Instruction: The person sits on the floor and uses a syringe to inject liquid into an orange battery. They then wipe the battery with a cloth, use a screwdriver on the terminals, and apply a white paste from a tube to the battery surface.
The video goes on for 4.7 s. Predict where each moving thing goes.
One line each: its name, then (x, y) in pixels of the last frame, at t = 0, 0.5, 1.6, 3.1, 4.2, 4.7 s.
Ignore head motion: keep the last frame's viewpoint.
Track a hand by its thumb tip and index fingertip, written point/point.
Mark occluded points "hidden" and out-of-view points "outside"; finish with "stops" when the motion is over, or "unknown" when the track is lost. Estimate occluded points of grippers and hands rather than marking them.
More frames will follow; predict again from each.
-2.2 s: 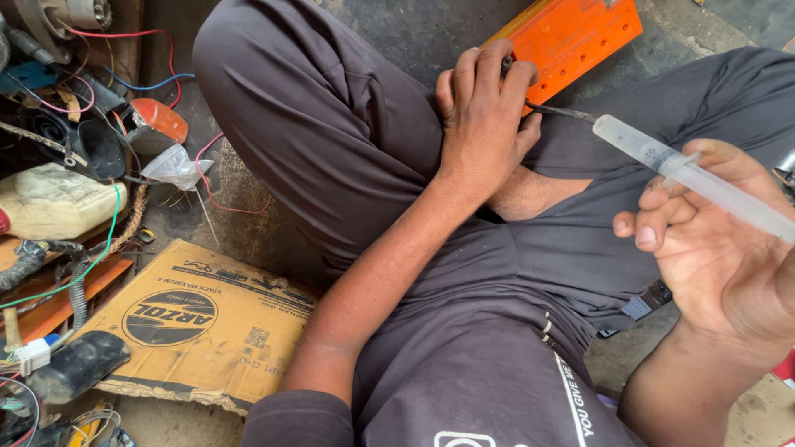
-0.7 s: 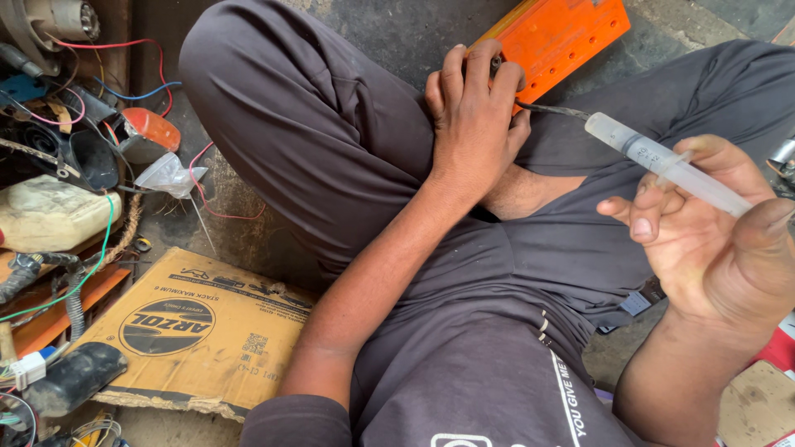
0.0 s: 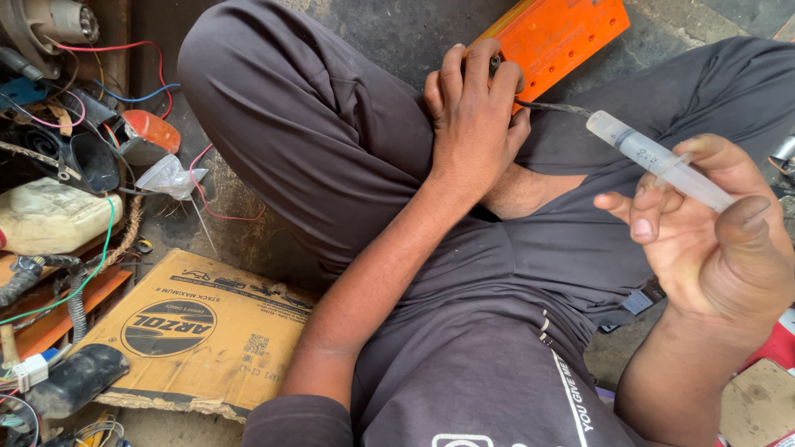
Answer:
clear plastic syringe with tube: (646, 151) (648, 150) (655, 152) (675, 135) (673, 142) (684, 138)
left hand: (522, 111)/(515, 81) (523, 112)/(516, 80) (522, 109)/(517, 82) (541, 100)/(541, 66) stops
right hand: (766, 206)/(682, 179) (761, 202)/(683, 178) (762, 204)/(695, 182) (777, 185)/(716, 174) (764, 192)/(713, 178) (773, 190)/(730, 178)

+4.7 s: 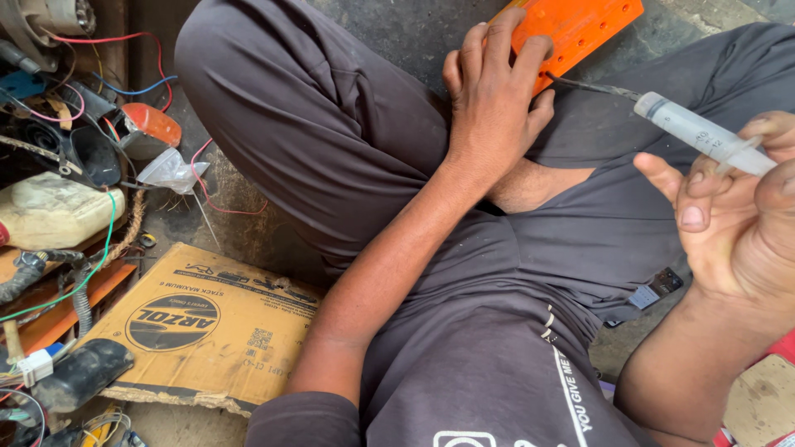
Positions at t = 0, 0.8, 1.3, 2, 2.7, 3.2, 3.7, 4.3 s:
clear plastic syringe with tube: (696, 130) (689, 129) (688, 132) (692, 133) (700, 137) outside outside outside
orange battery: (565, 29) (565, 29) (564, 29) (566, 28) (570, 27) (569, 40) (654, 11) (597, 23)
left hand: (547, 95)/(545, 52) (546, 93)/(546, 51) (547, 94)/(539, 31) (543, 101)/(527, 8) (534, 105)/(502, 8) (547, 103)/(513, 16) (570, 113)/(572, 40) (568, 110)/(523, 59)
right hand: (789, 185)/(744, 173) (770, 181)/(739, 168) (764, 182)/(741, 172) (771, 180)/(743, 174) (791, 190)/(759, 183) (561, 29)/outside outside (737, 270)/(745, 269)

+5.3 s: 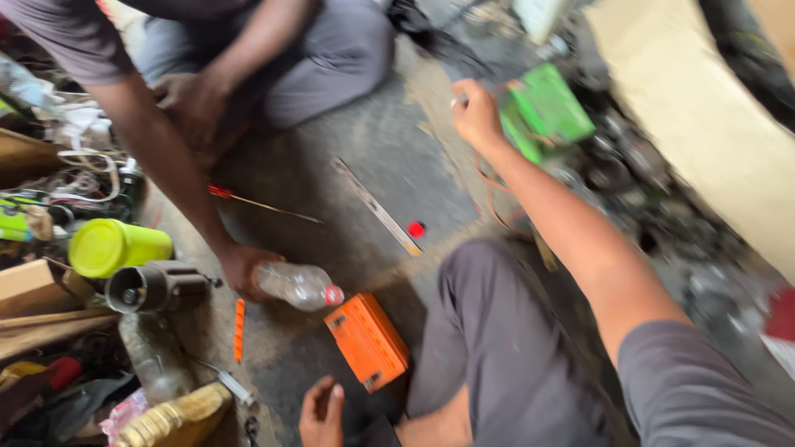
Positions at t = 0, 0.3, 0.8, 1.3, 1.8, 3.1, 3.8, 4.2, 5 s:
dark grey cloth: (432, 32) (432, 32) (447, 108) (466, 381) (422, 417) (363, 375) (358, 357) (345, 365) (354, 356)
left hand: (337, 385)/(328, 375) (338, 402)/(330, 394) (329, 396)/(318, 386) (449, 392)/(427, 368) (439, 411)/(432, 398) (399, 383)/(344, 363) (401, 381)/(347, 363) stops
right hand: (453, 99)/(455, 88) (469, 67)/(469, 62) (469, 113)/(475, 110) (514, 327)/(517, 309) (474, 400)/(450, 362) (383, 373)/(376, 367) (364, 342)/(357, 335) (362, 358)/(353, 354) (366, 345)/(363, 342)

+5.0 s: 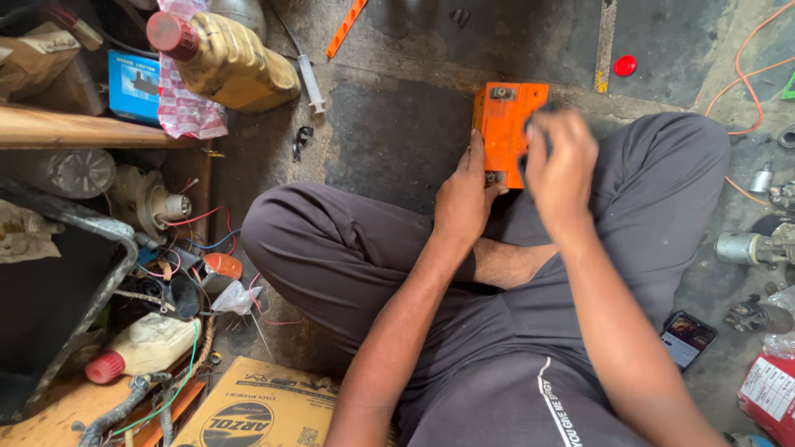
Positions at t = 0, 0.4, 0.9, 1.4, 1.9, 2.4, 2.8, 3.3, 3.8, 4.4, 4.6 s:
dark grey cloth: (537, 127) (539, 117) (535, 173) (567, 142) (511, 96) (510, 106) (515, 143) (519, 100) (510, 146) (508, 136) (505, 146)
left hand: (504, 188)/(473, 128) (505, 189)/(473, 127) (508, 187)/(473, 126) (501, 193)/(473, 127) (499, 184)/(469, 127) (499, 188)/(472, 128) (493, 187)/(472, 128) (500, 192)/(479, 129) (488, 190)/(478, 129) (489, 179)/(475, 147) (490, 178)/(478, 151)
right hand: (534, 130)/(537, 124) (540, 114)/(541, 107) (528, 191)/(532, 167) (592, 124)/(609, 93) (524, 123)/(527, 101) (527, 106)/(530, 90) (525, 166)/(528, 147) (529, 100)/(534, 82) (517, 173)/(526, 156) (515, 154)/(520, 141) (515, 168)/(520, 153)

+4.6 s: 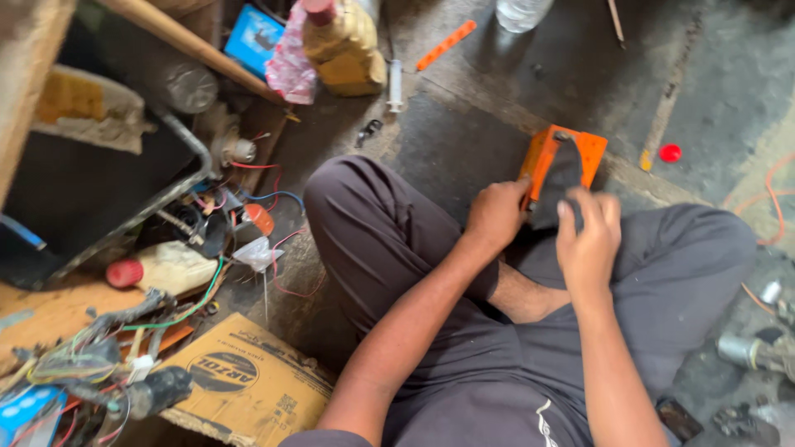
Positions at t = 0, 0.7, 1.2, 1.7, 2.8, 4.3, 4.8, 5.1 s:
dark grey cloth: (559, 184) (559, 191) (585, 146) (588, 145) (657, 133) (660, 167) stops
orange battery cap strip: (446, 45) (446, 45) (446, 45) (446, 45) (446, 45) (615, 199) (595, 182) (594, 181)
left hand: (531, 212)/(528, 186) (528, 217)/(531, 176) (538, 219)/(539, 178) (535, 220)/(536, 174) (489, 183)/(483, 164) (597, 204)/(597, 204) (558, 139)/(580, 117) (560, 152)/(599, 136)
right hand: (562, 206)/(571, 193) (563, 223)/(573, 209) (594, 153)/(605, 141) (599, 148)/(610, 135) (678, 117)/(692, 95) (596, 225)/(598, 218) (599, 202)/(595, 193) (596, 205)/(596, 195)

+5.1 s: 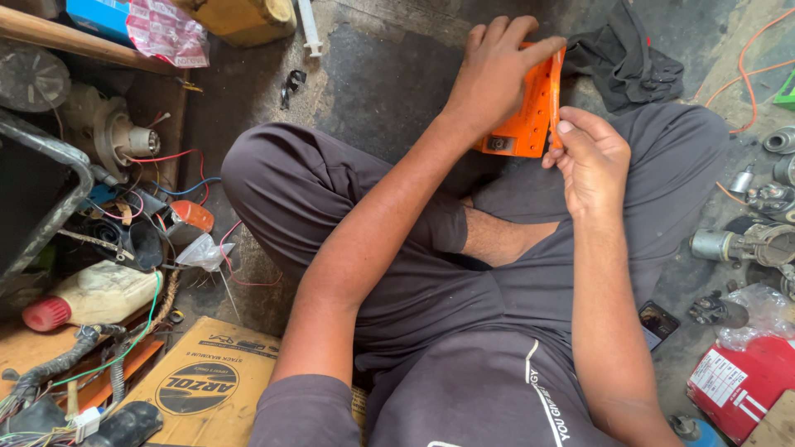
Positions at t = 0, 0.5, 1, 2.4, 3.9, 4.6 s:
left hand: (516, 68)/(557, 39) (533, 71)/(551, 55) (556, 75)/(552, 49) (547, 71)/(542, 41) (539, 98)/(544, 49) (546, 61)/(539, 44)
right hand: (562, 125)/(561, 113) (543, 128)/(550, 115) (539, 135)/(556, 114) (542, 108)/(553, 108) (555, 57)/(557, 48) (619, 63)/(660, 24)

